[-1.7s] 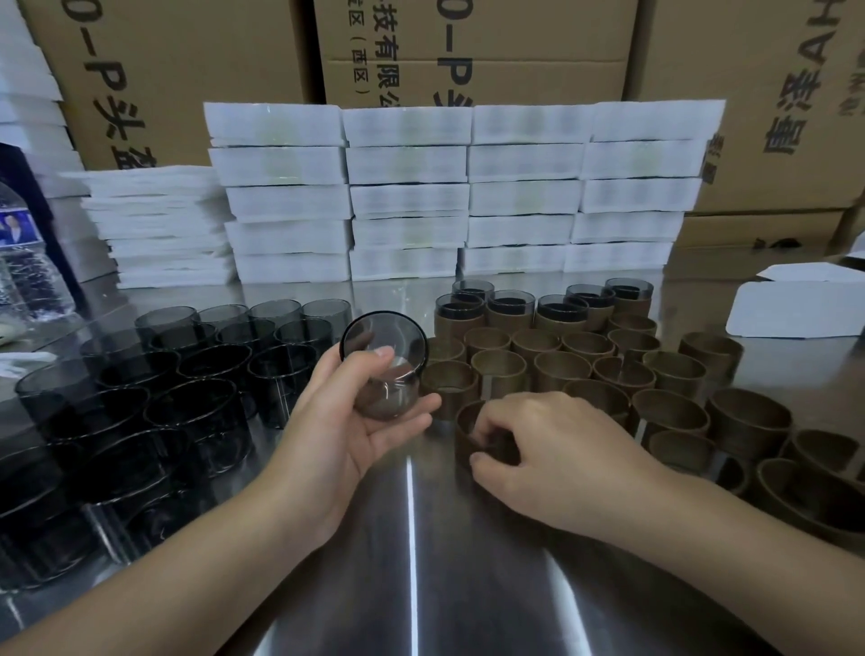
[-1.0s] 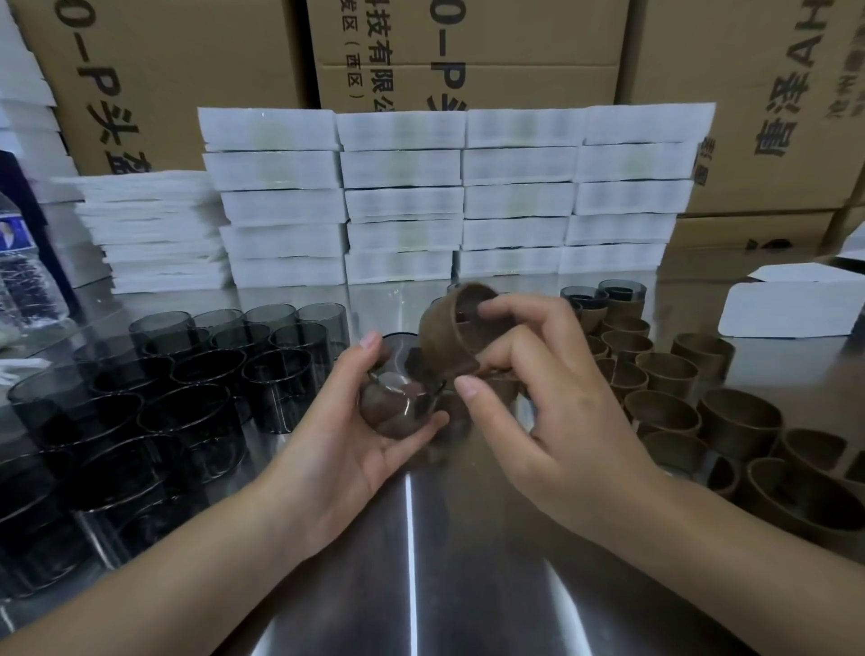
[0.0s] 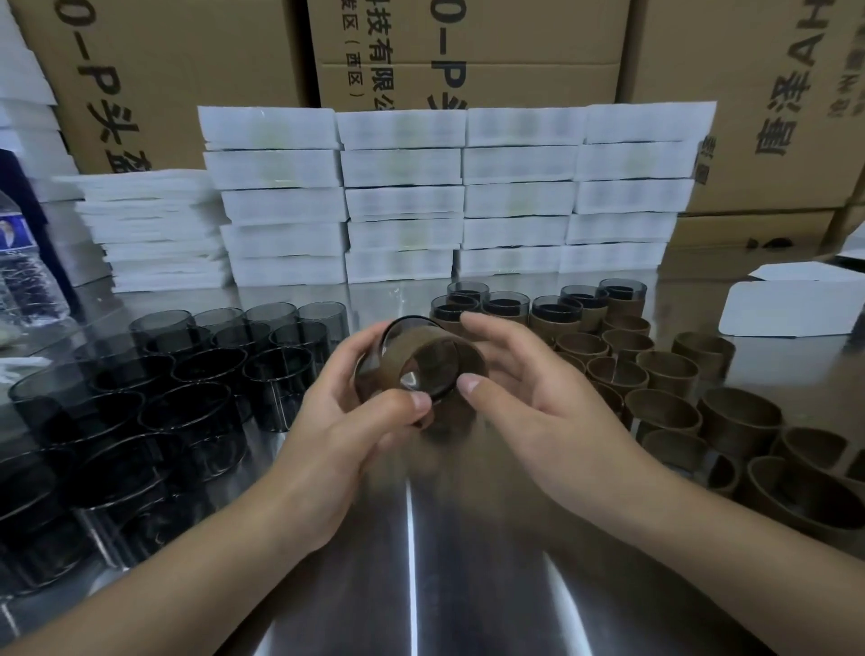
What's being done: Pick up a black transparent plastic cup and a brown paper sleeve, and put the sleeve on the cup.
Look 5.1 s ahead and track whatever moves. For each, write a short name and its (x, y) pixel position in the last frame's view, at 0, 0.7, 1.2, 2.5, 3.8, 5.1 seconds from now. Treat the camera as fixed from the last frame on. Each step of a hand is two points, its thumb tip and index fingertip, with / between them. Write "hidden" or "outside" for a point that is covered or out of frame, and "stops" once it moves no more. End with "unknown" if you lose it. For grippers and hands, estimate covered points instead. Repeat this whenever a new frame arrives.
black transparent plastic cup: (401, 363) (422, 387) (432, 376) (445, 386) (400, 304) (401, 328)
brown paper sleeve: (432, 365) (427, 385) (431, 377) (445, 396) (396, 315) (399, 339)
left hand: (419, 415)/(415, 331) (412, 412)/(426, 341) (392, 338)/(447, 344) (393, 351)/(464, 363) (477, 479)/(502, 462) (486, 481)/(506, 501)
right hand: (453, 379)/(447, 314) (452, 376)/(439, 356) (470, 321)/(440, 392) (482, 346)/(445, 390) (406, 315)/(391, 289) (305, 424)/(283, 385)

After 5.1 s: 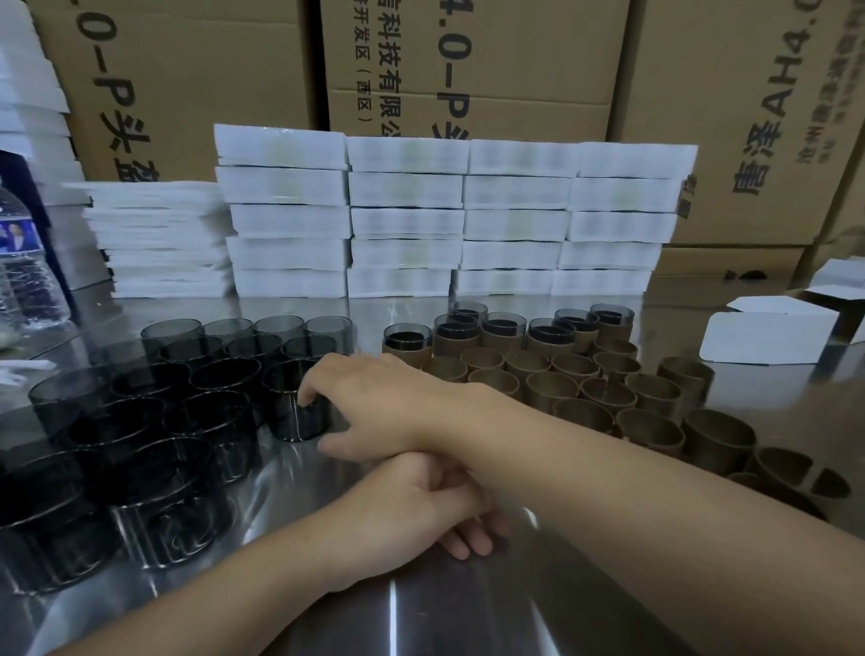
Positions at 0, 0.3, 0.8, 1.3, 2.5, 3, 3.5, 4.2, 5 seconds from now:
black transparent plastic cup: (297, 399) (383, 413) (445, 350) (438, 395) (459, 414) (468, 426) (458, 426) (444, 414) (428, 401)
left hand: (491, 490)/(511, 509) (488, 484)/(516, 496) (420, 408)/(440, 404) (404, 370)/(433, 389) (427, 395)/(457, 404) (430, 392)/(458, 407) (431, 396)/(458, 398) (418, 384)/(438, 391) (403, 376)/(427, 388)
right hand: (319, 433)/(298, 395) (385, 428)/(379, 405) (451, 391)/(452, 371) (411, 439)/(427, 330) (413, 454)/(444, 379) (426, 407)/(461, 389) (446, 377)/(455, 389) (459, 372)/(446, 375) (457, 387)/(434, 359)

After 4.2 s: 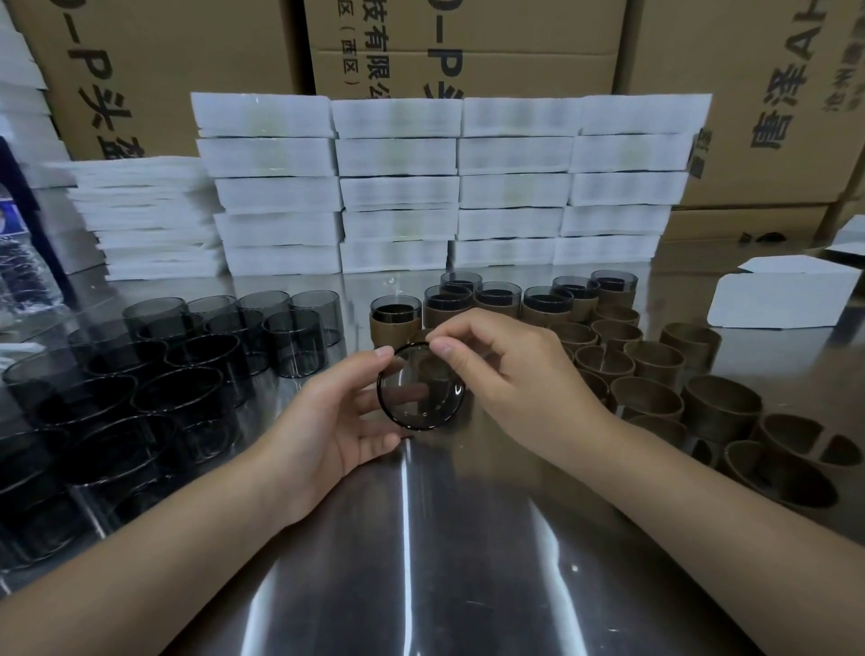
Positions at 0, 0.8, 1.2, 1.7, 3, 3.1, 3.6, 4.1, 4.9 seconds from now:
black transparent plastic cup: (420, 385) (404, 372) (401, 367) (422, 378) (455, 388) (454, 386) (451, 368) (429, 360) (437, 356)
left hand: (392, 354)/(420, 363) (375, 346)/(409, 359) (374, 345)/(409, 360) (389, 354)/(427, 369) (433, 392)/(461, 376) (427, 398)/(456, 366) (438, 424)/(442, 335) (419, 357)/(446, 352) (441, 407)/(434, 349)
right hand: (436, 341)/(423, 344) (437, 357)/(412, 328) (412, 387)/(402, 319) (389, 427)/(398, 325) (415, 345)/(428, 357) (426, 333)/(430, 352) (469, 308)/(441, 304) (438, 324)/(428, 303) (423, 345)/(441, 308)

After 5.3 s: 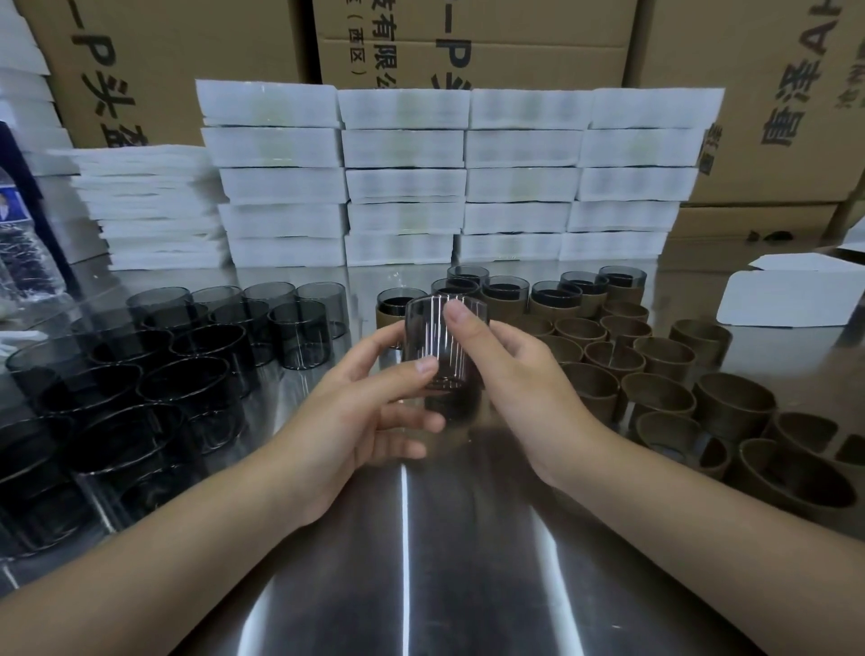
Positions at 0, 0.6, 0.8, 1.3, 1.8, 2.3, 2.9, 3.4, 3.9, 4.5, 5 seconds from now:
black transparent plastic cup: (445, 344) (454, 346) (452, 356) (448, 352) (450, 347) (440, 353) (447, 350) (441, 357) (438, 363) (398, 342) (418, 340)
left hand: (442, 371)/(433, 324) (466, 399)/(446, 327) (460, 412)/(450, 352) (479, 411)/(448, 335) (453, 391)/(438, 321) (466, 401)/(455, 319) (449, 384)/(470, 350) (455, 385)/(466, 344) (454, 391)/(460, 349) (384, 313)/(452, 361) (386, 300)/(480, 379)
right hand: (453, 313)/(427, 340) (427, 323)/(441, 329) (417, 354)/(453, 323) (429, 336)/(437, 336) (449, 305)/(425, 342) (428, 351)/(434, 329) (446, 301)/(402, 348) (423, 318)/(430, 343) (440, 336)/(437, 337) (395, 366)/(416, 310) (388, 383)/(413, 298)

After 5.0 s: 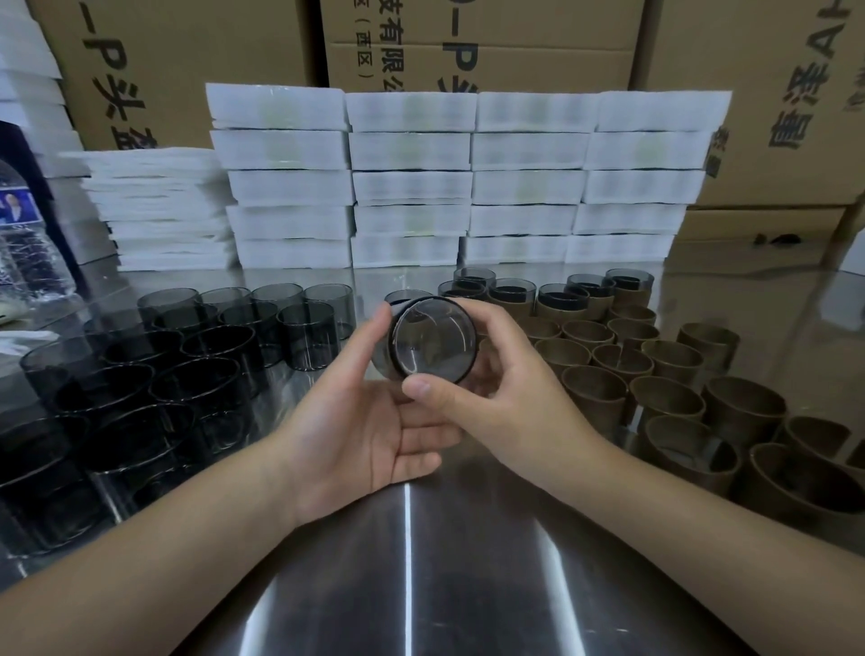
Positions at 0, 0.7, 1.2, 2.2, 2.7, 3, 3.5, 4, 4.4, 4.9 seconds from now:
black transparent plastic cup: (428, 342) (460, 358) (462, 372) (408, 350) (395, 347) (394, 349) (391, 350) (404, 357) (406, 365) (416, 355)
brown paper sleeve: hidden hidden hidden hidden (502, 363) (490, 382) (499, 385) (480, 303) (439, 339) (430, 336)
left hand: (397, 302)/(489, 381) (415, 322)/(501, 428) (428, 324)/(487, 365) (419, 357)/(427, 333) (403, 344)/(412, 337) (402, 343)/(412, 334) (400, 349)/(406, 336) (371, 305)/(422, 330) (391, 302)/(434, 324) (414, 352)/(415, 322)
right hand: (400, 385)/(423, 301) (409, 385)/(425, 320) (425, 350)/(440, 336) (471, 327)/(481, 302) (498, 385)/(476, 361) (467, 388)/(450, 340) (475, 385)/(495, 334) (459, 316)/(491, 235) (426, 375)/(435, 266) (436, 346)/(447, 267)

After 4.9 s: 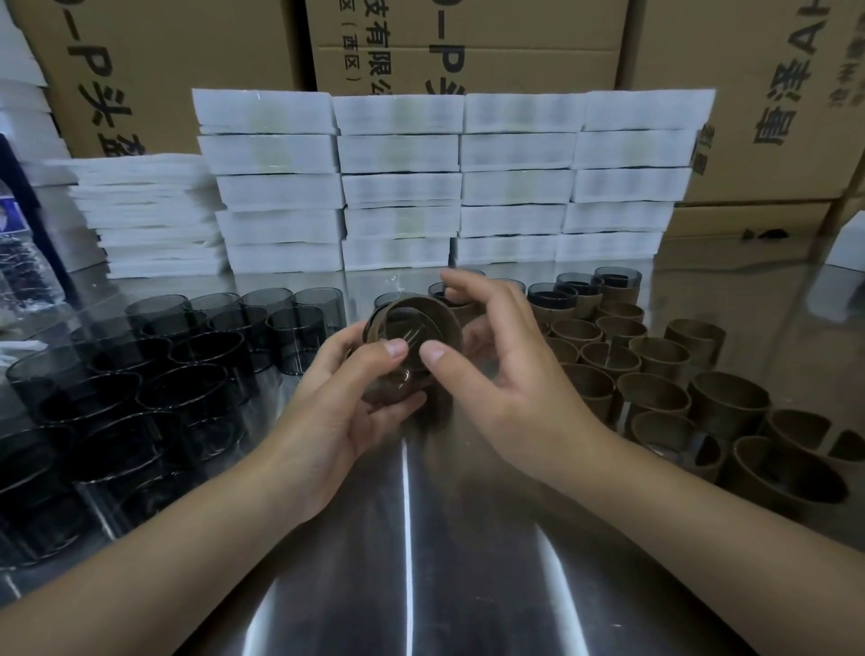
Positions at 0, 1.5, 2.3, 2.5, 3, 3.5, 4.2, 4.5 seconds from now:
black transparent plastic cup: (403, 357) (410, 364) (424, 377) (420, 376) (417, 372) (411, 379) (403, 379) (398, 378)
brown paper sleeve: (416, 338) (419, 360) (425, 374) (421, 373) (419, 375) (413, 379) (404, 383) (400, 382)
left hand: (400, 355)/(403, 324) (406, 384)/(415, 314) (399, 329)/(453, 345) (383, 324)/(453, 351) (371, 321)/(448, 356) (363, 317)/(438, 356) (368, 322)/(423, 355) (360, 317)/(415, 350)
right hand: (420, 348)/(432, 269) (431, 349)/(420, 332) (450, 293)/(405, 364) (449, 299)/(427, 371) (443, 304)/(421, 360) (440, 310)/(421, 362) (435, 314)/(415, 369) (426, 316)/(414, 368)

